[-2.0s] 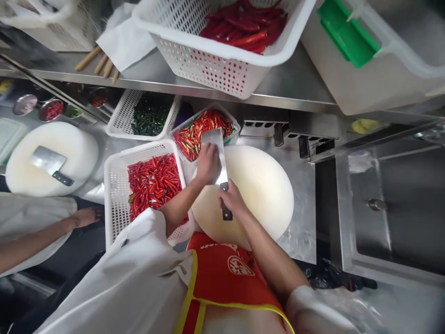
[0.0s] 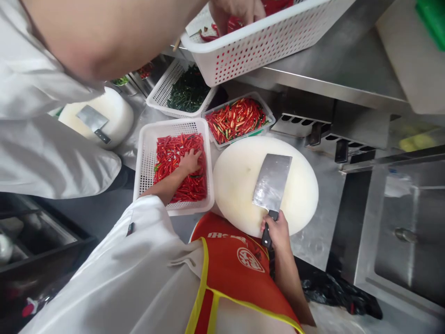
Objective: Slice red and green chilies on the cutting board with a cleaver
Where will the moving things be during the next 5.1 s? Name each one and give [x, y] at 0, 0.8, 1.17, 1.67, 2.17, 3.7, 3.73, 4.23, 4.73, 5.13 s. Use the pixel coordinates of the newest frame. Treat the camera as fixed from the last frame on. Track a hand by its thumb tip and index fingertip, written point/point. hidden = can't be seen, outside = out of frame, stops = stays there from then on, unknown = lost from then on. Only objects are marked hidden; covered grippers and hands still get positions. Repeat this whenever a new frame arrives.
steel cleaver with black handle: [272, 187] [270, 187] [270, 187] [271, 186] [271, 187] [299, 201] [299, 201] [320, 207] [316, 206] [313, 204]
handful of red chilies: hidden hidden hidden [183, 152] [165, 157] [255, 164] [255, 164] [250, 162] stops
left hand: [199, 168]/[200, 152] [206, 161]/[200, 145] [201, 162]/[196, 152] [191, 155]/[191, 152] [172, 152]/[172, 147] [252, 171]/[264, 159] [251, 172]/[263, 161] [289, 142]/[290, 136] [289, 146]/[286, 143] [286, 165]/[279, 164]
right hand: [263, 214]/[269, 215] [264, 213]/[270, 214] [264, 213]/[269, 213] [264, 213]/[270, 214] [263, 213]/[269, 214] [291, 232]/[293, 232] [293, 232]/[295, 233] [327, 244]/[322, 239] unknown

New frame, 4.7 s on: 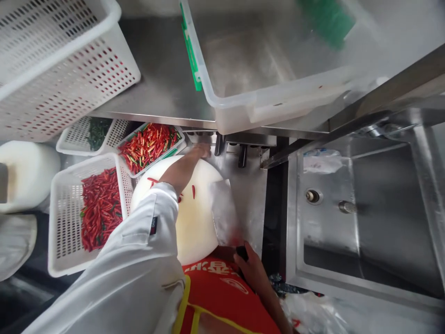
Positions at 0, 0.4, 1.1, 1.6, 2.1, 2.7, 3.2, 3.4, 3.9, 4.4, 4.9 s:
steel cleaver with black handle: [224, 220] [226, 218] [211, 235] [196, 243] [185, 231] [196, 259] [206, 232] [204, 235] [197, 226] [203, 245] [203, 233]
left hand: [210, 158]/[208, 155] [195, 185]/[192, 183] [181, 229]/[185, 225] [180, 239]/[185, 235] [180, 238]/[184, 234] [187, 187]/[188, 186] [183, 228]/[190, 224] [184, 229]/[190, 227] [186, 228]/[191, 226] [178, 207]/[182, 204] [141, 208]/[139, 205]

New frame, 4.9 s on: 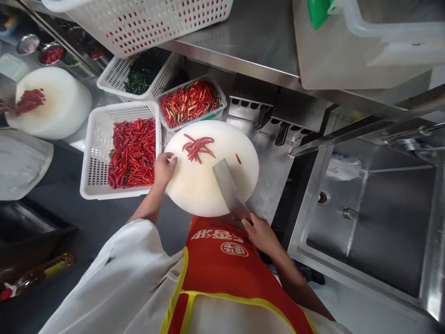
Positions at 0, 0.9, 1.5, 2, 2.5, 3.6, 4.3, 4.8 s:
steel cleaver with black handle: [230, 191] [228, 193] [218, 188] [232, 193] [234, 189] [224, 198] [226, 190] [218, 181]
left hand: [175, 157]/[173, 154] [206, 186]/[209, 185] [207, 187]/[209, 187] [193, 168]/[195, 169] [209, 184]/[213, 185] [203, 156]/[208, 154] [209, 188]/[212, 188] [206, 185]/[209, 184]
right hand: [244, 219]/[246, 225] [246, 223]/[248, 228] [235, 213]/[236, 216] [248, 222]/[249, 228] [245, 218]/[248, 225] [245, 222]/[246, 227] [245, 215]/[246, 221] [235, 203]/[236, 208]

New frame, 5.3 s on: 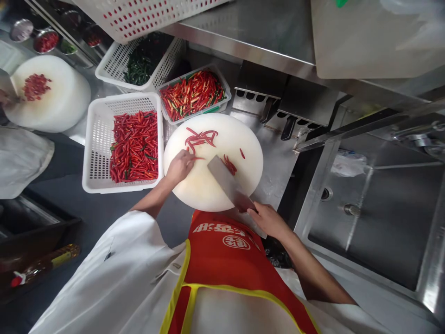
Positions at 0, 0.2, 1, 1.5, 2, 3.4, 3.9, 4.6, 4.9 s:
steel cleaver with black handle: [229, 185] [233, 177] [225, 172] [227, 179] [216, 178] [222, 181] [215, 173] [229, 177] [224, 183]
left hand: [195, 162]/[197, 160] [207, 181]/[212, 179] [197, 165]/[199, 164] [197, 173]/[200, 176] [208, 182]/[211, 182] [204, 178]/[207, 177] [203, 177]/[206, 176] [206, 176]/[208, 177] [207, 182]/[209, 181]
right hand: [248, 208]/[249, 214] [249, 204]/[250, 209] [240, 197]/[241, 202] [245, 205]/[246, 210] [238, 201]/[239, 205] [247, 202]/[250, 208] [235, 195]/[237, 201] [245, 205]/[248, 213] [247, 205]/[250, 212]

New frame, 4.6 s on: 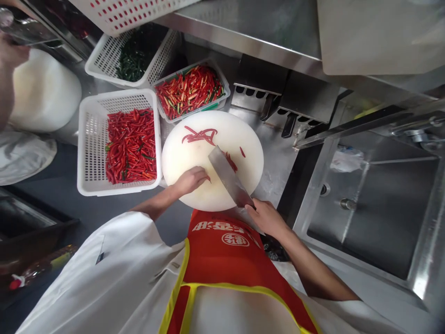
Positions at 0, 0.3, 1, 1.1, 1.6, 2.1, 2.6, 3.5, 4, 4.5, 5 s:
steel cleaver with black handle: [229, 177] [224, 184] [221, 181] [218, 188] [224, 180] [214, 171] [217, 168] [221, 182] [216, 167] [226, 176] [221, 180]
left hand: [206, 176]/[208, 177] [207, 182]/[209, 181] [193, 146]/[196, 145] [192, 143]/[195, 143] [206, 178]/[208, 179] [204, 177]/[206, 177] [201, 168]/[204, 167] [204, 177]/[206, 177] [202, 171]/[203, 172] unknown
right hand: [247, 205]/[249, 213] [248, 205]/[251, 212] [242, 205]/[243, 211] [240, 209]/[241, 214] [246, 203]/[249, 211] [233, 193]/[236, 198] [233, 188]/[233, 193] [244, 203]/[245, 209] [232, 190]/[234, 197] [242, 201]/[244, 209] [237, 202]/[239, 207]

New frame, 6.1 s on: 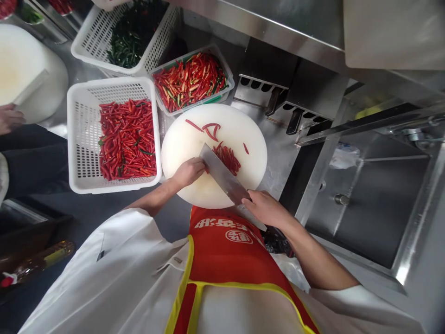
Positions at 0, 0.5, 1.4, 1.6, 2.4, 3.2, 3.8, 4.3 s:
steel cleaver with black handle: [224, 174] [223, 161] [224, 179] [214, 169] [217, 184] [226, 177] [227, 180] [227, 174]
curved red chili: [212, 124] [212, 124] [212, 124] [212, 124] [212, 124] [212, 124] [212, 125] [196, 155]
left hand: [205, 169]/[206, 171] [201, 156]/[202, 158] [204, 173]/[207, 174] [204, 173]/[206, 174] [195, 143]/[197, 144] [203, 173]/[206, 172] [204, 135]/[207, 132] [194, 152]/[197, 153]
right hand: [244, 198]/[247, 206] [235, 187]/[237, 193] [244, 203]/[244, 209] [231, 194]/[232, 199] [239, 208]/[242, 215] [250, 199]/[250, 206] [246, 205]/[248, 213] [244, 200]/[243, 199]

